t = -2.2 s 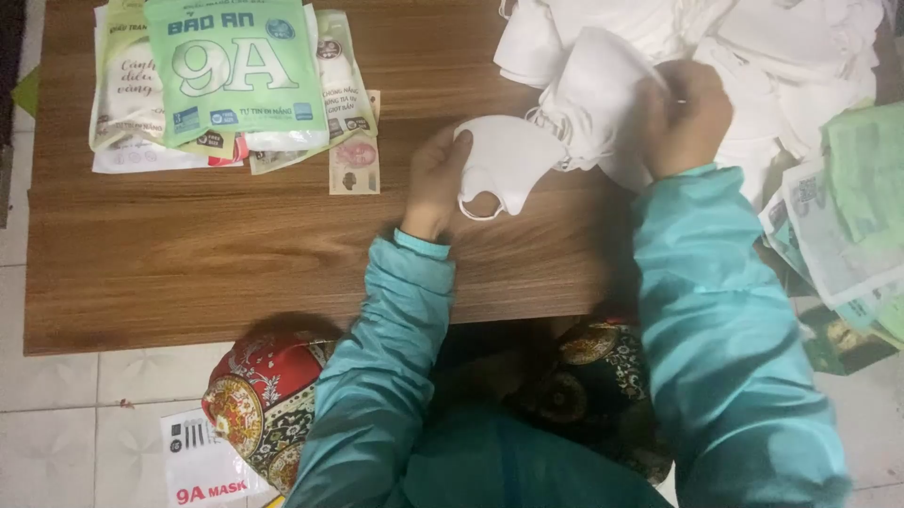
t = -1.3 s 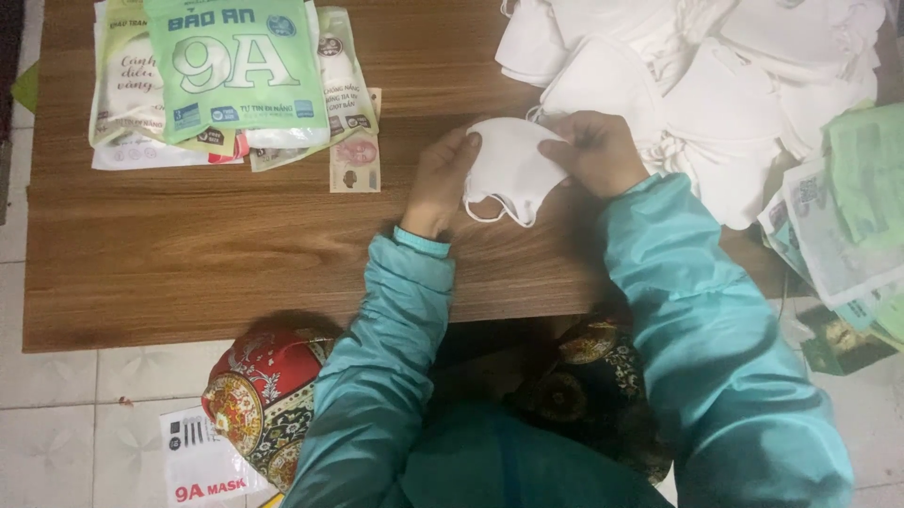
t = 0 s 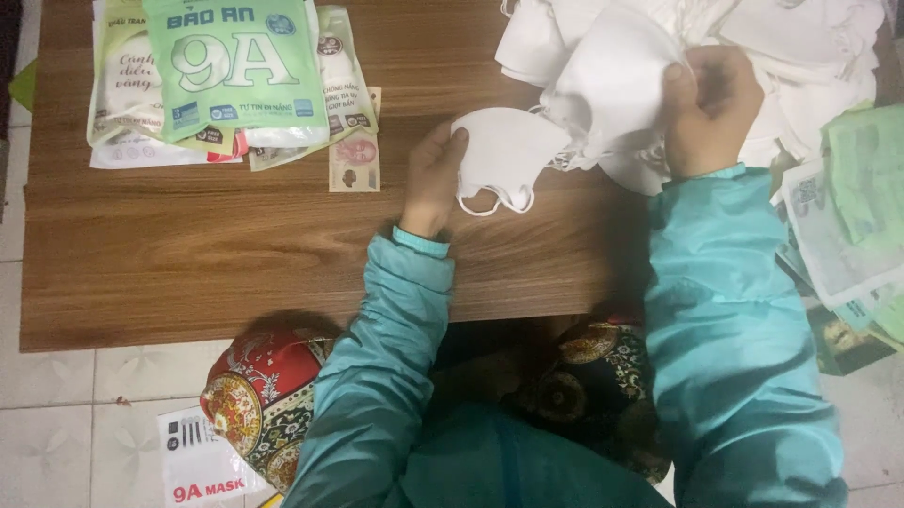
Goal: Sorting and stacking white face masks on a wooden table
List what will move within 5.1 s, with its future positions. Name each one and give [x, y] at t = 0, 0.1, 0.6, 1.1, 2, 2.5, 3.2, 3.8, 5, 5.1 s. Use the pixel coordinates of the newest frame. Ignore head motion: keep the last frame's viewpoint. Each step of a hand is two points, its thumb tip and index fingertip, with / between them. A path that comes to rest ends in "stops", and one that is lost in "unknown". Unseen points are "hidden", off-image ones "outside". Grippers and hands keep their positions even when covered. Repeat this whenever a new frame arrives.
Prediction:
stack of white face masks: [508, 154] [505, 157] [512, 167] [506, 164] [506, 155] [508, 156] [492, 167] [510, 162] [497, 170] [501, 170]
white face mask: [619, 78] [591, 103] [517, 164] hidden hidden hidden hidden hidden hidden hidden
white face mask: hidden hidden hidden hidden [597, 89] [596, 90] [560, 125] hidden hidden hidden
white face mask: hidden hidden hidden hidden hidden hidden hidden [591, 84] [536, 148] [524, 153]
left hand: [463, 132]/[469, 116] [466, 134]/[469, 115] [473, 133]/[481, 125] [466, 131]/[477, 117] [473, 139]/[484, 125] [478, 140]/[487, 126] [478, 130]/[489, 126] [483, 139]/[489, 131] [471, 127]/[488, 126] [473, 129]/[490, 129]
right hand: [677, 66]/[684, 64] [635, 87]/[645, 81] [543, 135]/[545, 124] [532, 130]/[536, 125] [612, 116]/[650, 72] [639, 118]/[646, 100] [588, 109]/[591, 93] [598, 102]/[605, 93] [567, 121]/[572, 119] [556, 127]/[558, 123]

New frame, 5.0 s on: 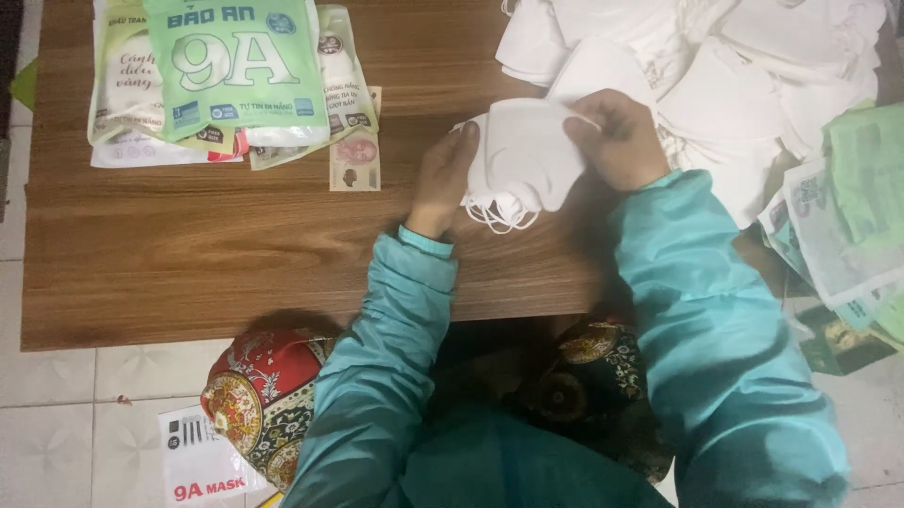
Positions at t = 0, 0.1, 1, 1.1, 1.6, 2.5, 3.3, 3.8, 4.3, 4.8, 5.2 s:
white face mask: hidden hidden [593, 78] [593, 78] [595, 96] [515, 164] hidden hidden hidden hidden hidden
white face mask: hidden hidden hidden hidden hidden [597, 79] [595, 95] [554, 143] [516, 168] hidden hidden
right hand: [568, 120]/[573, 118] [557, 126]/[559, 122] [554, 109]/[561, 112] [602, 102]/[613, 88] [638, 101]/[647, 112] [533, 144]/[537, 138] [633, 112]/[642, 70] [589, 119]/[588, 113] [539, 142]/[537, 132] [600, 124]/[627, 88] [621, 124]/[625, 102]

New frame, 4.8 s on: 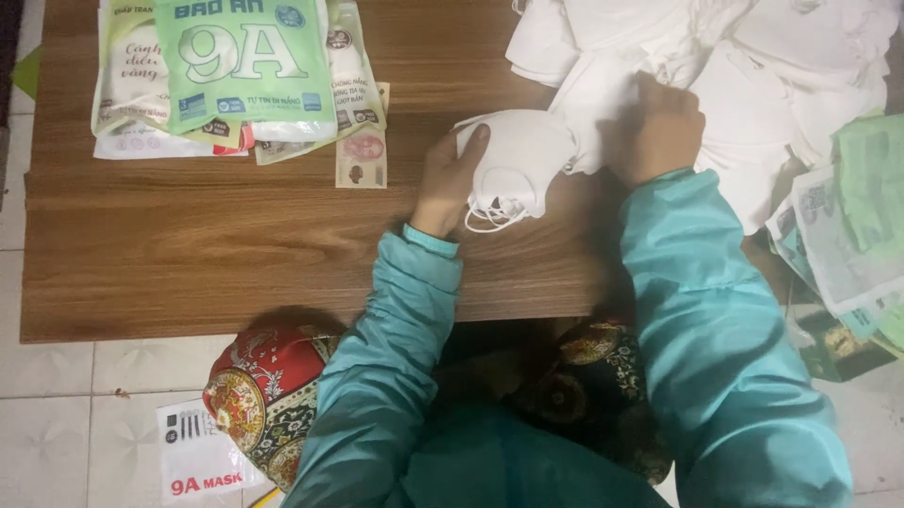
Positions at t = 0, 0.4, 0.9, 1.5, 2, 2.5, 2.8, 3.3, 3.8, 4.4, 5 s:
stack of white face masks: [516, 161] [514, 162] [498, 174] [517, 178] [523, 177] [432, 196] [384, 190] [397, 185] [443, 218] [473, 232] [409, 198]
white face mask: [597, 96] [596, 102] [562, 142] [522, 178] hidden hidden hidden hidden hidden hidden hidden
left hand: [483, 130]/[494, 126] [480, 129]/[491, 129] [486, 134]/[496, 131] [490, 126]/[507, 139] [501, 149]/[509, 141] [406, 174]/[406, 177] [353, 181]/[349, 168] [373, 179]/[368, 168] [409, 204]/[414, 195] [466, 202]/[454, 176] [381, 189]/[388, 175]
right hand: [607, 126]/[635, 91] [628, 127]/[633, 105] [595, 112]/[599, 108] [531, 148]/[536, 133] [552, 117]/[572, 117] [554, 136]/[554, 122] [499, 144]/[490, 137] [560, 108]/[564, 108] [700, 112]/[699, 110] [503, 197]/[505, 195] [471, 174]/[483, 145]

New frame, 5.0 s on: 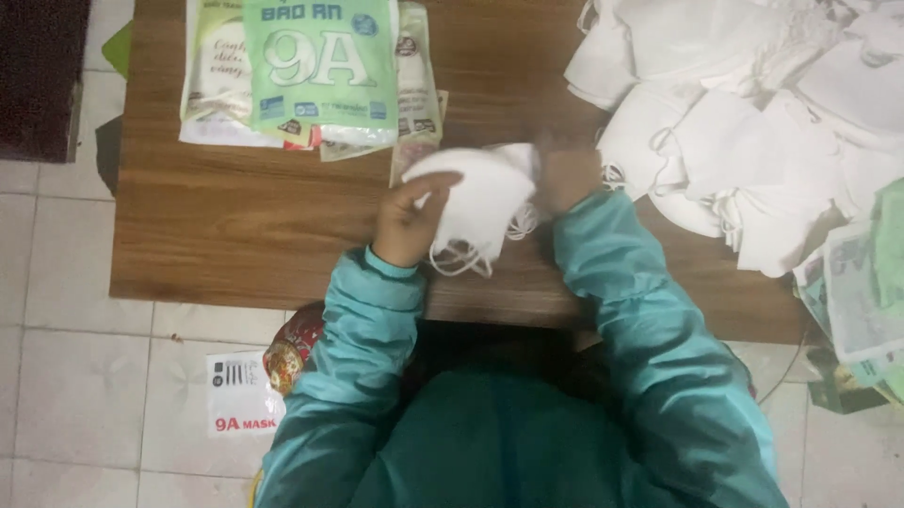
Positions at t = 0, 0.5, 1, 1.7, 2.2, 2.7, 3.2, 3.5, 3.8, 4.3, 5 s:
stack of white face masks: [475, 200] [522, 212] [525, 217] [520, 216] [509, 212] [523, 218] stops
white face mask: hidden [687, 151] [630, 184] hidden hidden hidden hidden hidden hidden hidden hidden
white face mask: hidden hidden hidden [572, 171] [601, 181] [526, 215] hidden hidden hidden hidden hidden
white face mask: hidden hidden hidden hidden hidden hidden [657, 151] [655, 153] [648, 169] [642, 176] [638, 175]
left hand: [449, 188]/[458, 177] [496, 202]/[503, 186] [507, 204]/[513, 190] [494, 191]/[496, 202] [490, 190]/[492, 200] [506, 200]/[509, 201] [497, 201]/[501, 190] [497, 201]/[500, 188] [496, 201]/[499, 188] [497, 201]/[501, 189] [502, 198]/[504, 194]
right hand: [529, 174]/[545, 146] [687, 164]/[728, 122] [668, 168]/[682, 161] [564, 240]/[560, 170] [658, 171]/[668, 154] [553, 202]/[556, 198] [679, 171]/[707, 139] [685, 164]/[692, 150] [687, 153]/[690, 142] [671, 175]/[684, 172] [679, 175]/[689, 172]

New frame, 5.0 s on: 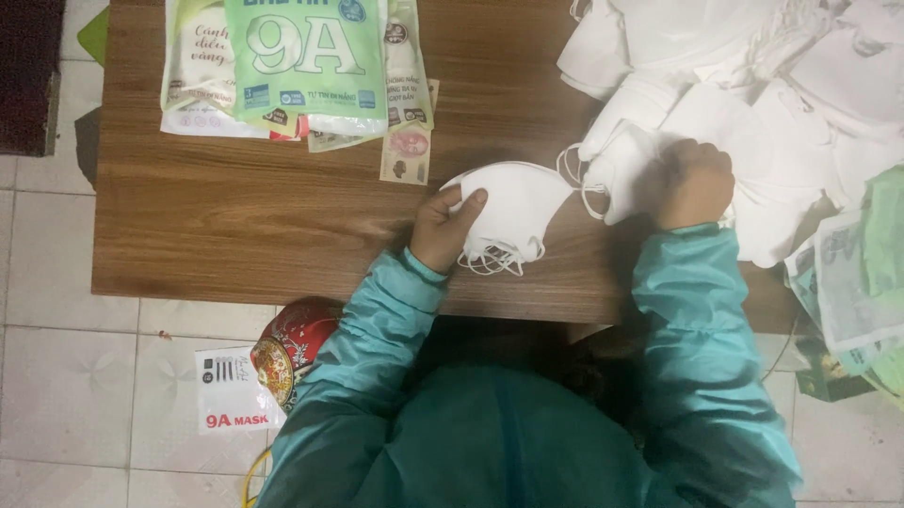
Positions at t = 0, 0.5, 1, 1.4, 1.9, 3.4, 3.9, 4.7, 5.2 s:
stack of white face masks: [513, 209] [501, 211] [528, 227] [524, 222] [509, 217] [536, 207] [528, 217] [535, 208] [519, 217]
white face mask: [627, 169] [567, 231] [533, 232] hidden hidden hidden hidden hidden hidden
white face mask: hidden hidden hidden [623, 170] [582, 237] hidden hidden hidden hidden
white face mask: hidden hidden hidden hidden hidden [652, 167] [531, 215] hidden hidden
white face mask: hidden hidden hidden hidden hidden hidden [642, 137] [646, 139] [564, 204]
left hand: [491, 193]/[494, 190] [496, 197]/[502, 199] [506, 206]/[508, 207] [502, 202]/[505, 205] [493, 196]/[497, 200] [514, 194]/[515, 184] [519, 195]/[516, 181] [509, 192]/[504, 182] [500, 188]/[506, 177]
right hand: [667, 169]/[677, 165] [579, 195]/[582, 186] [608, 166]/[614, 161] [657, 166]/[669, 157] [583, 215]/[587, 207] [683, 158]/[692, 148] [543, 205]/[554, 197] [673, 146]/[682, 136] [583, 190]/[588, 178]

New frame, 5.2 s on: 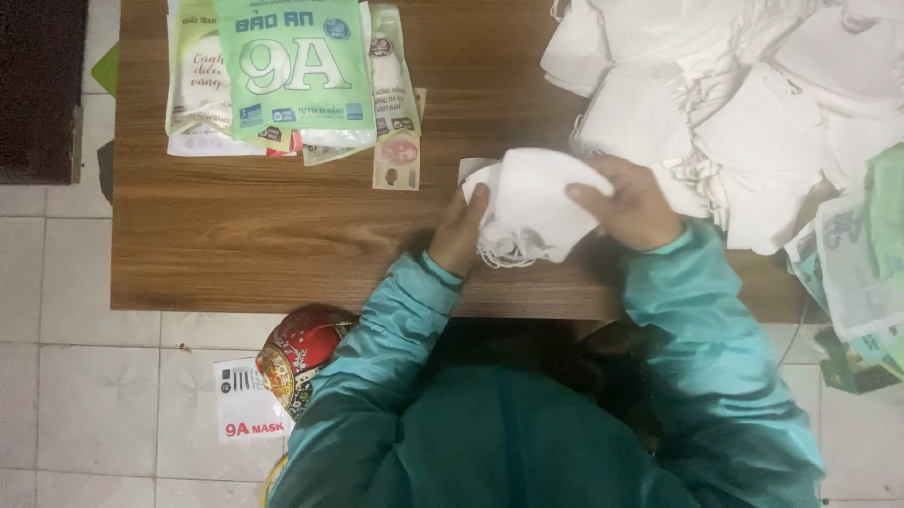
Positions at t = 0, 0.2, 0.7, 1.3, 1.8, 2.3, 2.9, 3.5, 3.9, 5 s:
stack of white face masks: [506, 214] [522, 219] [522, 212] [517, 210] [526, 197] [528, 174] [530, 196] [524, 197] stops
white face mask: [548, 199] [529, 214] hidden hidden hidden hidden hidden hidden hidden hidden
white face mask: hidden [629, 121] [629, 121] [621, 123] [626, 128] [628, 140] [532, 199] hidden hidden hidden
white face mask: hidden hidden hidden hidden hidden hidden [613, 116] [626, 127] [626, 153] hidden
left hand: [483, 187]/[492, 176] [506, 192]/[513, 174] [499, 203]/[468, 156] [491, 200]/[501, 187] [500, 187]/[509, 175] [510, 150]/[519, 141] [509, 177]/[505, 167] [498, 180]/[497, 173] stops
right hand: [566, 184]/[572, 172] [542, 201]/[547, 191] [634, 144]/[681, 95] [658, 145]/[671, 134] [663, 142]/[677, 152] [685, 133]/[684, 124] [624, 132]/[654, 94] [667, 135]/[664, 128] [672, 138]/[672, 131] [657, 141]/[660, 139]

